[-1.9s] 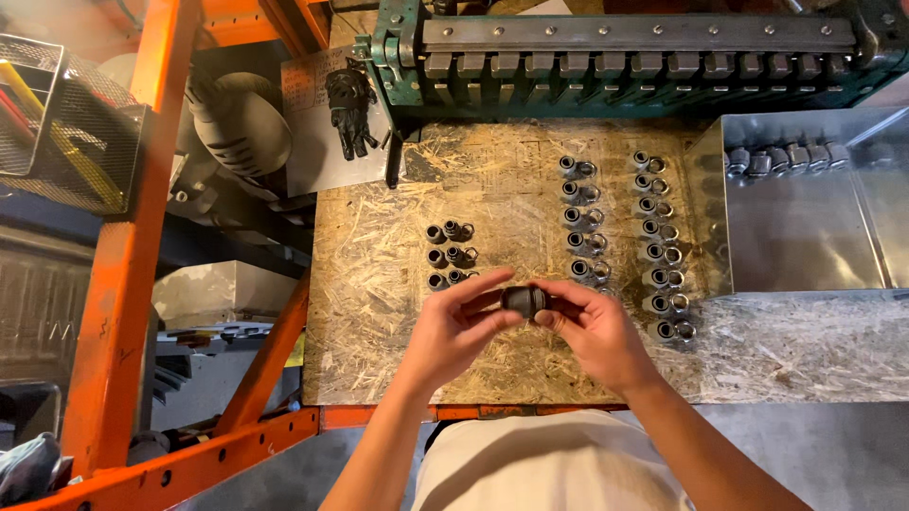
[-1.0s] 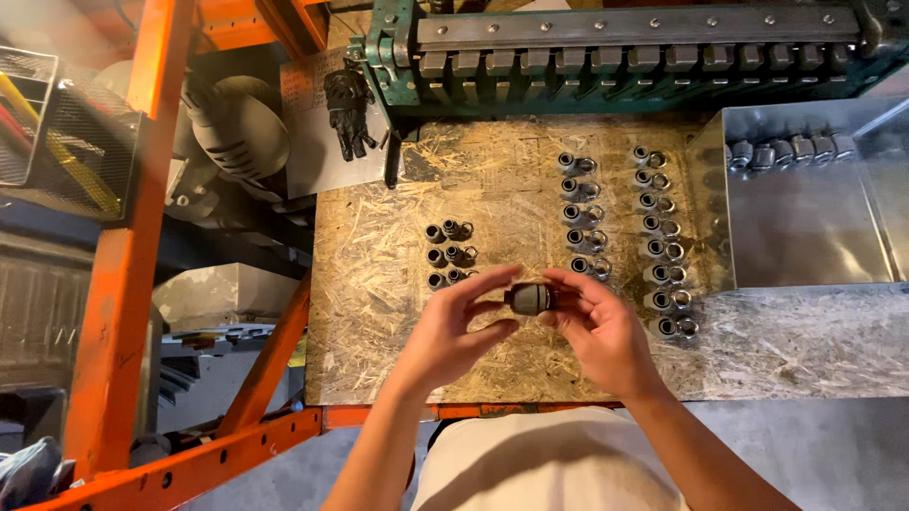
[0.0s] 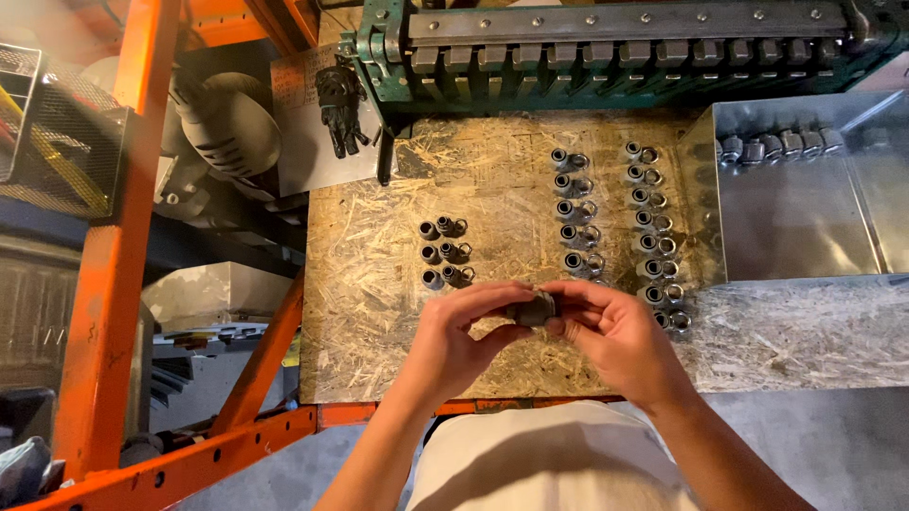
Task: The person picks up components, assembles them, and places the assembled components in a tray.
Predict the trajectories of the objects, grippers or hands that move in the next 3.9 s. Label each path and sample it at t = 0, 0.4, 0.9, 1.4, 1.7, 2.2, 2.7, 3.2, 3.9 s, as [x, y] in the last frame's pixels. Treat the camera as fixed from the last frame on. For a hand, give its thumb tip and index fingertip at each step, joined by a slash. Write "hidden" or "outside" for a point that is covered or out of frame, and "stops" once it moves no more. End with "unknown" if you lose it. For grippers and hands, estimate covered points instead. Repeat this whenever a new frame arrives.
assembled grey cable gland: [534, 309] [541, 310] [605, 308] [801, 202] [728, 181] [723, 171] stops
grey threaded gland body: [449, 274] [449, 274] [449, 274] [449, 274] [449, 274] [449, 274] [449, 274] [447, 271] [421, 290]
left hand: [528, 330]/[535, 291] [539, 324]/[535, 300] [570, 326]/[573, 316] [613, 327]/[605, 325] [589, 350]/[585, 352] [564, 370]/[558, 373] [456, 319]/[450, 332] [450, 284]/[457, 274] [432, 294]/[423, 274]
right hand: [546, 325]/[543, 291] [554, 329]/[544, 293] [583, 334]/[566, 293] [740, 212]/[736, 234] [700, 185]/[699, 203] [701, 185]/[705, 198] [714, 232]/[717, 229] [470, 287]/[468, 264] [464, 294]/[468, 277]

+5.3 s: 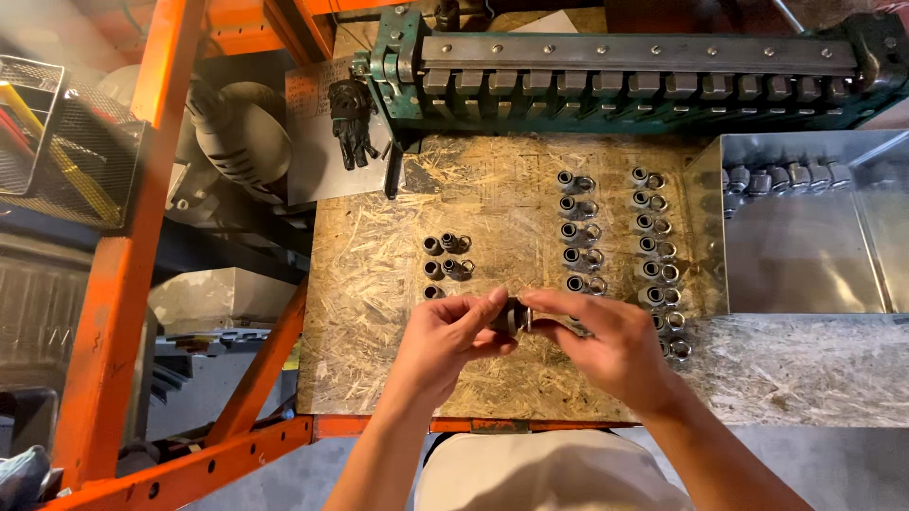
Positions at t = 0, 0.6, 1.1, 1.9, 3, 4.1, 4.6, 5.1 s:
grey threaded gland body: [507, 315] [508, 312] [505, 313] [507, 315] [507, 308] [517, 361] [507, 360] [525, 343]
silver lock nut: [528, 318] [532, 312] [531, 313] [532, 315] [527, 308] [533, 360] [522, 362] [540, 349]
left hand: [505, 292]/[506, 315] [519, 336]/[511, 296] [514, 335]/[506, 296] [514, 339]/[505, 297] [515, 328]/[510, 292] [520, 372]/[527, 351] [508, 371]/[512, 341] [446, 289]/[436, 282]
right hand: [538, 331]/[525, 304] [539, 329]/[533, 297] [534, 328]/[533, 277] [535, 334]/[529, 289] [523, 370]/[562, 241] [537, 351]/[526, 351] [531, 366]/[516, 351] [547, 359]/[536, 332]

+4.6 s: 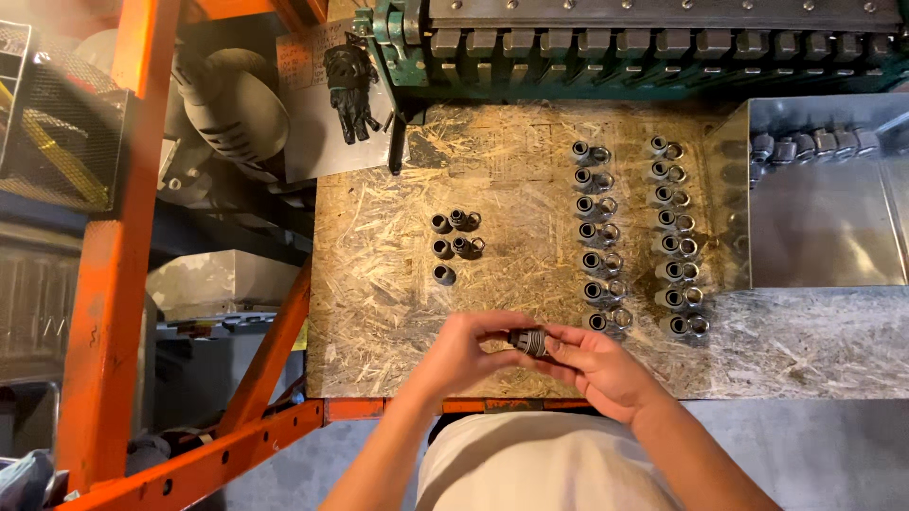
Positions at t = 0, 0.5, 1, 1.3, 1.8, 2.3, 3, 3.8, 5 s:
grey threaded gland body: [527, 341] [543, 324] [556, 309] [555, 314] [551, 326] [575, 308] [575, 316] [578, 307] [655, 311]
silver lock nut: [543, 342] [559, 329] [569, 311] [568, 317] [566, 329] [588, 308] [589, 316] [590, 309] [679, 311]
grey domed cap nut: [443, 274] [444, 273] [540, 305] [541, 313] [536, 327] [560, 310] [556, 316] [558, 307] [639, 310]
left hand: [528, 352]/[532, 321] [456, 267]/[445, 260] [541, 317]/[544, 288] [550, 299]/[543, 303] [545, 292]/[546, 335] [556, 329]/[565, 285] [556, 321]/[551, 287] [538, 333]/[580, 285] [638, 333]/[662, 298]
right hand: [549, 345]/[532, 330] [566, 338]/[554, 311] [566, 331]/[560, 293] [572, 327]/[561, 300] [578, 346]/[552, 336] [588, 310]/[575, 288] [582, 330]/[575, 294] [584, 325]/[583, 287] [676, 317]/[654, 285]

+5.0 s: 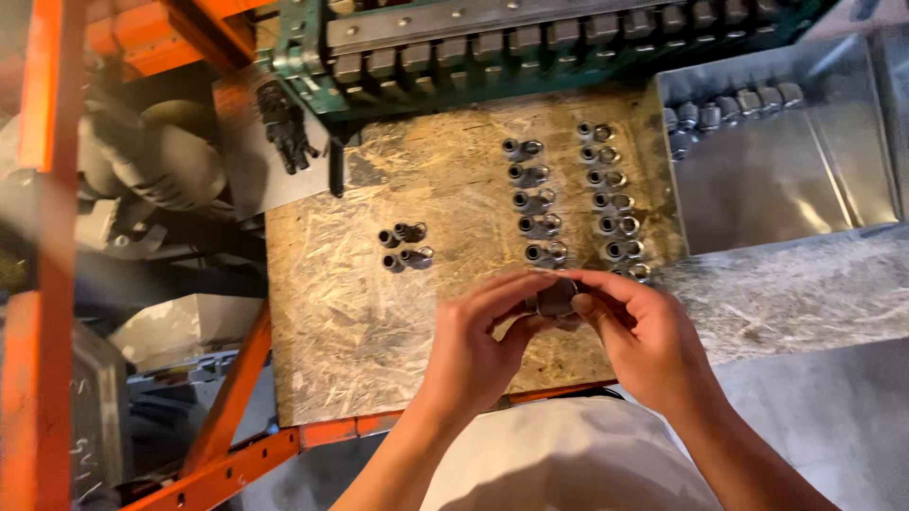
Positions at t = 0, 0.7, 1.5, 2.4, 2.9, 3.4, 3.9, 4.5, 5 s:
grey threaded gland body: [568, 297] [618, 350] [657, 311] [688, 155] [691, 141] stops
grey domed cap nut: [551, 298] [612, 347] [647, 315] [682, 159] [691, 145] stops
grey threaded gland body: [409, 257] [409, 257] [409, 257] [409, 257] [409, 257] [393, 269] [356, 291] [381, 297] [406, 304]
silver lock nut: [426, 253] [426, 253] [426, 253] [426, 253] [426, 253] [435, 257] [428, 265] [396, 297] [422, 303]
left hand: [541, 322]/[553, 286] [598, 403]/[597, 406] [663, 324]/[656, 321] [587, 357]/[585, 362] [422, 276]/[403, 275] [408, 272]/[395, 258] [365, 290]/[362, 279] [389, 296]/[388, 279] [410, 301]/[415, 297]
right hand: [579, 301]/[559, 273] [608, 386]/[612, 377] [654, 340]/[648, 306] [678, 166]/[692, 149] [691, 181]/[707, 170] [436, 265]/[437, 243] [423, 280]/[435, 264] [404, 320]/[402, 285] [438, 326]/[430, 293]

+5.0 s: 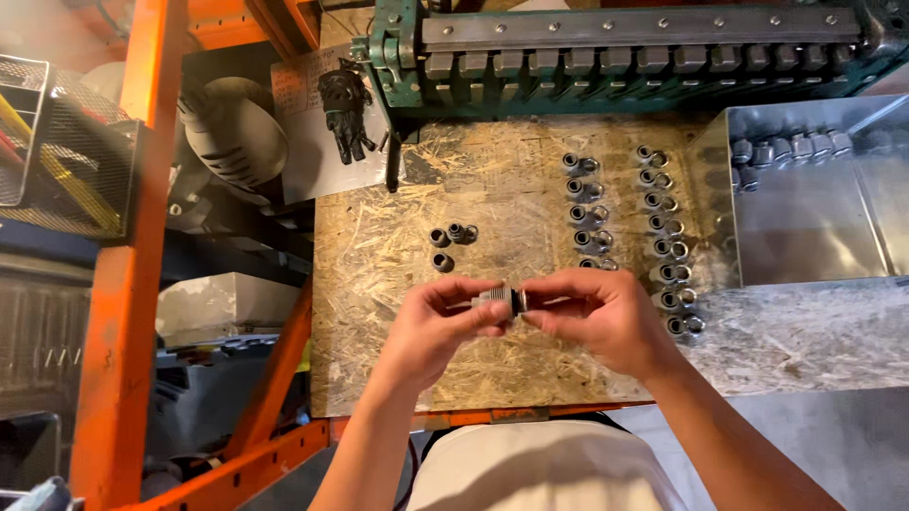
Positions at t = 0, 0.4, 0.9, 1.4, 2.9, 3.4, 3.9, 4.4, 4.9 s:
grey threaded gland body: [497, 301] [535, 308] [522, 301] [522, 300] [515, 325] [490, 352] [506, 343] [500, 327] [514, 333]
silver lock nut: [523, 301] [560, 309] [544, 297] [544, 298] [529, 323] [501, 355] [519, 348] [506, 328] [519, 335]
grey domed cap nut: [442, 261] [442, 261] [442, 261] [442, 261] [442, 261] [442, 261] [439, 260] [481, 323] [499, 331]
left hand: [503, 298]/[499, 295] [550, 335]/[532, 292] [536, 328]/[519, 288] [534, 331]/[519, 289] [522, 348]/[512, 308] [494, 372]/[501, 334] [458, 271]/[444, 253] [485, 321]/[486, 308] [500, 358]/[505, 318]
right hand: [532, 325]/[527, 291] [562, 291]/[552, 318] [555, 313]/[540, 289] [575, 271]/[537, 273] [529, 330]/[522, 307] [508, 356]/[499, 350] [525, 350]/[517, 335] [498, 337]/[504, 307] [525, 327]/[519, 317]

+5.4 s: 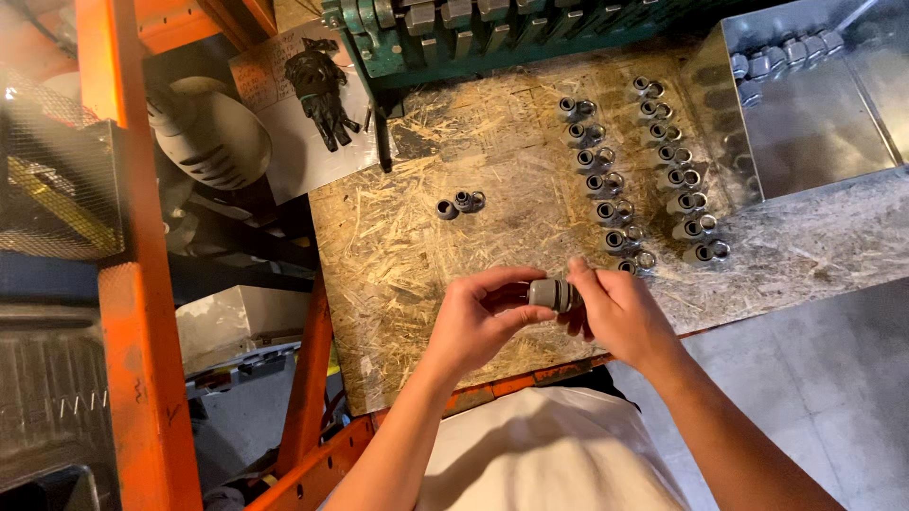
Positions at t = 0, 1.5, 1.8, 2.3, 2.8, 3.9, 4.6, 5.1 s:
grey threaded gland body: [562, 295] [551, 290] [552, 287] [603, 299] [710, 267] [736, 116] [775, 79] hidden
grey domed cap nut: [543, 294] [535, 291] [536, 287] [591, 300] [701, 265] [737, 120] [776, 83] hidden
left hand: [551, 318]/[542, 275] [544, 311]/[531, 275] [548, 314]/[539, 275] [582, 301]/[604, 282] [736, 273]/[723, 241] [696, 224]/[690, 224] [539, 259]/[544, 270] [455, 213]/[461, 196]
right hand: [563, 265]/[556, 319] [564, 298]/[562, 240] [568, 284]/[545, 267] [595, 270]/[567, 273] [701, 243]/[692, 289] [737, 114]/[747, 115] [805, 95]/[801, 132] [481, 217]/[478, 194]

